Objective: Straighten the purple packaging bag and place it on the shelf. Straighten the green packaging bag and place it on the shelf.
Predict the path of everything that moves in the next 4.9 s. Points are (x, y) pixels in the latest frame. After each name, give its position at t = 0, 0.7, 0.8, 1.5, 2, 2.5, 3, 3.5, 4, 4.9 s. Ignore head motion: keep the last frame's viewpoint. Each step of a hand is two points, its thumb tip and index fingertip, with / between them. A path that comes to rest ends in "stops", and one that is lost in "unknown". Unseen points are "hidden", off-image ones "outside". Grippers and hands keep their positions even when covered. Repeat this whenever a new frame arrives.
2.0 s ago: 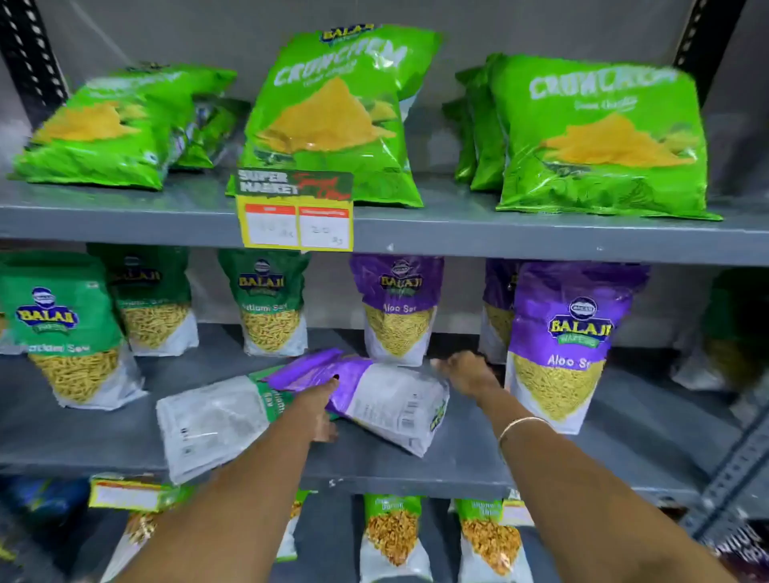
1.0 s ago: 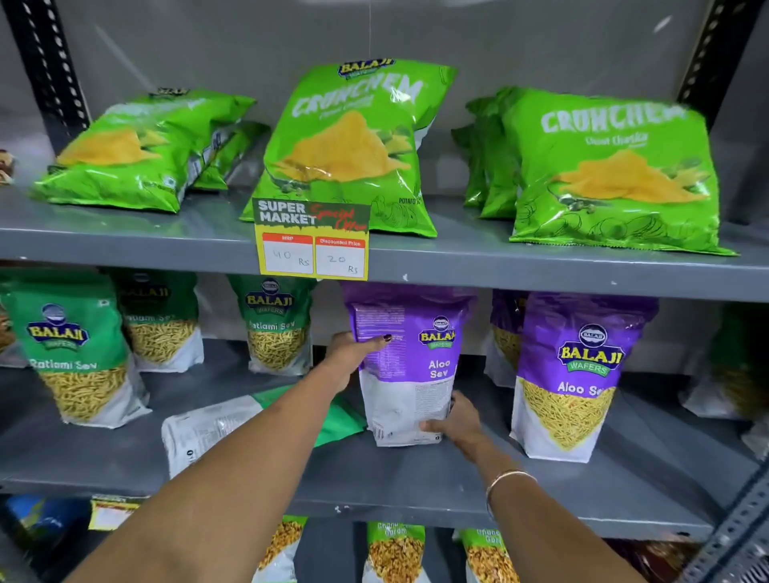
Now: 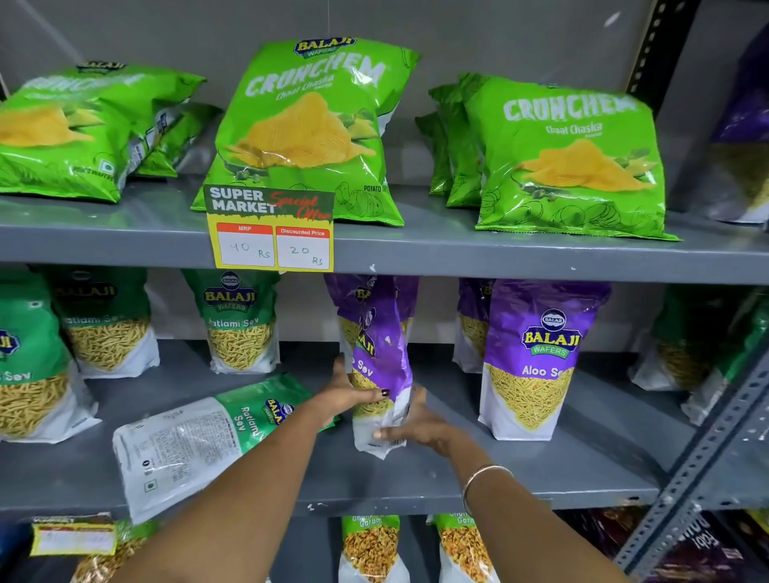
green Ratlami Sev bag: (214, 442) (214, 442) (214, 442) (150, 445) (94, 392) (143, 349) (152, 356) (171, 357) (206, 355) (210, 347)
left hand: (383, 399)/(346, 360) (363, 399)/(347, 376) (364, 400)/(343, 377) (173, 412)/(170, 417) (134, 428)/(125, 413) (189, 407)/(183, 386) (159, 431)/(182, 411) (191, 405)/(190, 358) (198, 382)/(194, 359) outside
right hand: (367, 442)/(400, 396) (401, 409)/(405, 378) (401, 409)/(403, 380) (287, 422)/(289, 430) (264, 333)/(265, 332) (239, 305)/(245, 301) (196, 400)/(228, 391) (193, 421)/(230, 389) (241, 402)/(262, 373) (91, 420)/(107, 418)

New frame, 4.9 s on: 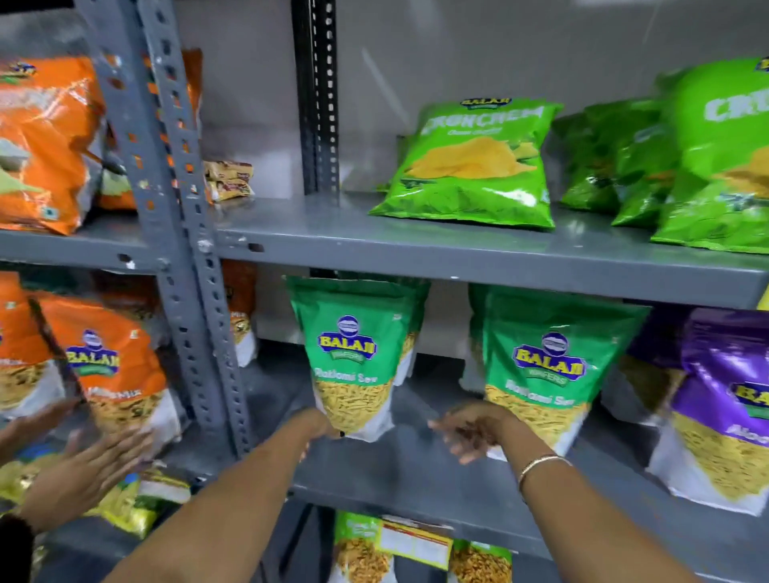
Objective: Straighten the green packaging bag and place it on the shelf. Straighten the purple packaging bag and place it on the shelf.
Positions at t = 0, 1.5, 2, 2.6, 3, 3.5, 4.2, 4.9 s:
purple Aloo Sev bag: (727, 409) (727, 409) (727, 409) (727, 409) (727, 409) (727, 409) (758, 411) outside
green Ratlami Sev bag: (550, 373) (550, 373) (549, 379) (560, 415) (561, 425) (560, 432) stops
left hand: (347, 430)/(320, 431) (366, 505)/(337, 514) (521, 441)/(499, 414) (526, 485)/(493, 455) (526, 494)/(492, 464) (545, 546)/(512, 544) (738, 486)/(688, 452) outside/(709, 495)
right hand: (426, 430)/(430, 429) (444, 472)/(484, 456) (562, 448)/(588, 425) (573, 499)/(581, 457) (576, 511)/(584, 473) (637, 504)/(664, 482) (766, 489)/(762, 459) outside

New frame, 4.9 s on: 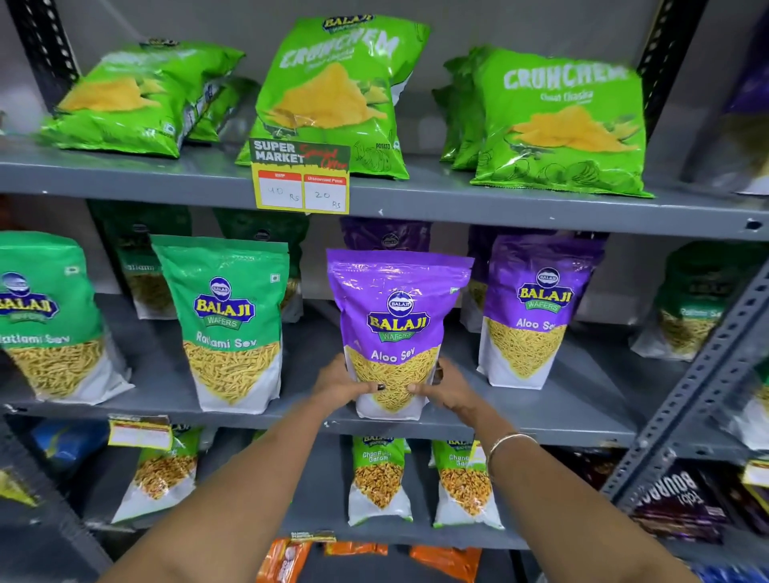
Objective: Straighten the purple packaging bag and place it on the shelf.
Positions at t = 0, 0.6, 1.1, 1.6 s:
purple Aloo Sev bag: (535, 311) (535, 311) (530, 314) (543, 335)
left hand: (385, 389)/(359, 367) (424, 418)/(409, 429) (516, 363)/(489, 341) (529, 389)/(488, 376)
right hand: (404, 392)/(417, 367) (479, 392)/(500, 377) (535, 364)/(545, 351) (557, 393)/(553, 364)

